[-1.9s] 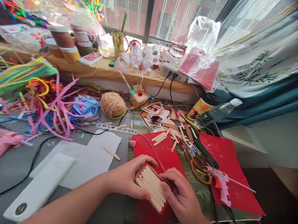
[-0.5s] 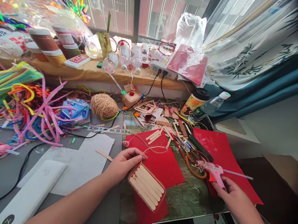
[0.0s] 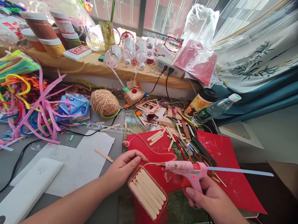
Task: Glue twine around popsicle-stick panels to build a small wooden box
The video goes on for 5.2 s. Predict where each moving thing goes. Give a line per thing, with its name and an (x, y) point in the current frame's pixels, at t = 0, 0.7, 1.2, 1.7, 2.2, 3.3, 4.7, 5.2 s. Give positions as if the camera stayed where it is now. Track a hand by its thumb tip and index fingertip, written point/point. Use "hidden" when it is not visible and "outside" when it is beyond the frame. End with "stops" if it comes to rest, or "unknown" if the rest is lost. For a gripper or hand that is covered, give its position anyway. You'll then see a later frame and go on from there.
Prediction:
pink hot glue gun: (189, 172) (166, 152) (166, 154) (165, 153) (166, 154) (164, 150) (170, 148) (174, 150)
left hand: (141, 156)/(144, 160) (140, 217)/(150, 172) (140, 213)/(149, 174) (140, 211)/(149, 173) (140, 211)/(148, 174) (140, 211)/(149, 174) (141, 210)/(149, 174) (141, 213)/(150, 174)
right hand: (186, 185)/(181, 180) (175, 176)/(171, 179) (175, 176)/(170, 180) (174, 176)/(169, 179) (175, 177)/(169, 179) (174, 174)/(172, 182) (175, 181)/(171, 184) (178, 184)/(167, 176)

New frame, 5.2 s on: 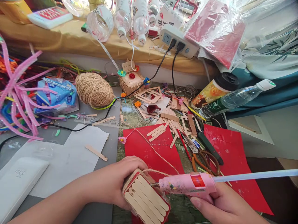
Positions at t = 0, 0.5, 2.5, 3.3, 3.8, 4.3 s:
small popsicle-stick box: (146, 198) (147, 199) (146, 195) (145, 186) stops
pink hot glue gun: (192, 185) hidden (247, 193) (254, 182) (250, 174) (247, 167)
left hand: outside/(149, 179) (138, 223)/(148, 178) (140, 210)/(149, 172) (141, 206)/(149, 166) (137, 201)/(147, 166) (138, 205)/(147, 164)

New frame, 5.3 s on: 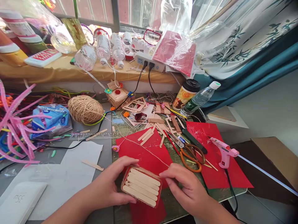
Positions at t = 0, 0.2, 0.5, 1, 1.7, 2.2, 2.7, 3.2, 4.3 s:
left hand: (133, 203)/(136, 162) (134, 205)/(138, 166) (134, 205)/(138, 171) (135, 203)/(140, 170) (135, 203)/(140, 173) (135, 204)/(140, 173) (135, 204)/(139, 173) (107, 164)/(108, 136) (107, 154)/(110, 158)
right hand: (169, 178)/(161, 179) (170, 182)/(162, 183) (170, 184)/(162, 184) (170, 185)/(162, 186) (168, 189)/(150, 177) (168, 191)/(150, 178) (170, 190)/(154, 180) (168, 187)/(157, 181) (173, 190)/(160, 184)

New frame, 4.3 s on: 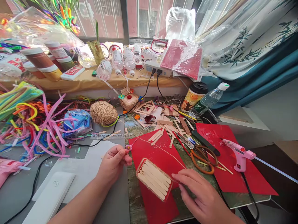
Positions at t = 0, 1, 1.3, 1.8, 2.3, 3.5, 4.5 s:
left hand: (125, 149)/(126, 153) (130, 148)/(131, 143) (125, 151)/(121, 163) (123, 147)/(122, 152) (124, 142)/(124, 137) (111, 141)/(135, 147) (113, 144)/(134, 145)
right hand: (185, 185)/(172, 178) (185, 184)/(173, 177) (186, 184)/(172, 176) (186, 184)/(172, 177) (184, 184)/(172, 177) (131, 149)/(136, 154) (128, 146)/(130, 149)

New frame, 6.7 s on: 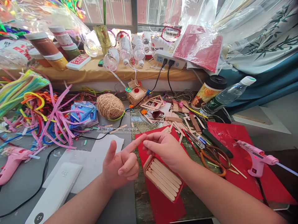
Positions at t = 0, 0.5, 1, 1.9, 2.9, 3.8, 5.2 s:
small popsicle-stick box: (163, 178) (163, 178) (163, 178) (166, 178) (161, 180) (161, 172) (158, 170)
strand of jute twine: hidden hidden (150, 136) (163, 141) stops
left hand: (117, 138)/(147, 138) (121, 145)/(149, 139) (133, 146)/(137, 143) (152, 160)/(152, 151) (154, 186)/(159, 165) (152, 173)/(158, 157) (151, 168)/(159, 162)
right hand: (142, 142)/(141, 144) (145, 142)/(147, 146) (156, 132)/(162, 144) (176, 192)/(167, 168) (172, 193)/(152, 167) (171, 187)/(169, 158) (160, 185)/(156, 171)

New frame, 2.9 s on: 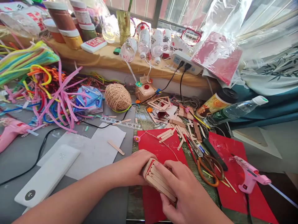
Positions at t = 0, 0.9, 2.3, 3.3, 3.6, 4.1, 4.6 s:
small popsicle-stick box: (159, 179) (161, 171) (161, 169) (163, 161) (162, 161) (183, 164) (191, 164)
strand of jute twine: (163, 142) (163, 142) (163, 142) (157, 143) (162, 147) (166, 144) (169, 145)
left hand: (150, 183)/(158, 165) (151, 171)/(160, 156) (151, 166)/(161, 162) (154, 166)/(153, 154) (152, 168)/(151, 139) (175, 172)/(181, 161) (179, 170)/(187, 159)
right hand: (168, 193)/(153, 165) (168, 188)/(172, 160) (161, 184)/(159, 170) (177, 174)/(179, 161) (185, 165)/(179, 160) (191, 162)/(182, 160) (187, 168)/(181, 164)

